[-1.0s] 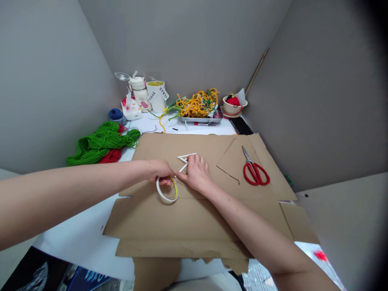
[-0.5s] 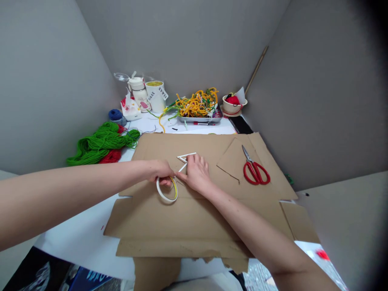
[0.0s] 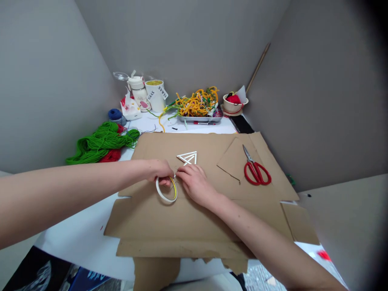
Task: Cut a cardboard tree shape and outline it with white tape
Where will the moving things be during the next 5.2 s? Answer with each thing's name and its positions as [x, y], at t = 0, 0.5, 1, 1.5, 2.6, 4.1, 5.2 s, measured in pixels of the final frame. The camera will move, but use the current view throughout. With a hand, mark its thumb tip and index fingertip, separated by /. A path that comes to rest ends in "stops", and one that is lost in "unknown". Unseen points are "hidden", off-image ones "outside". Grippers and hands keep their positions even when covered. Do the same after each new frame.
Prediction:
roll of white tape: [167, 189] [166, 189] [167, 189] [167, 189] [167, 189] [167, 190] [145, 203]
red-handled scissors: [255, 167] [255, 167] [255, 167] [255, 167] [252, 165] [194, 193] [245, 168]
left hand: [174, 178]/[172, 184] [174, 179]/[173, 184] [174, 179]/[172, 183] [173, 179]/[172, 184] [174, 179]/[172, 184] [173, 179]/[170, 184] [156, 183]/[150, 192]
right hand: [180, 179]/[175, 177] [182, 182]/[177, 179] [182, 183]/[175, 181] [221, 164]/[214, 157] [251, 170]/[258, 169] [198, 196]/[192, 188] [249, 172]/[251, 171]

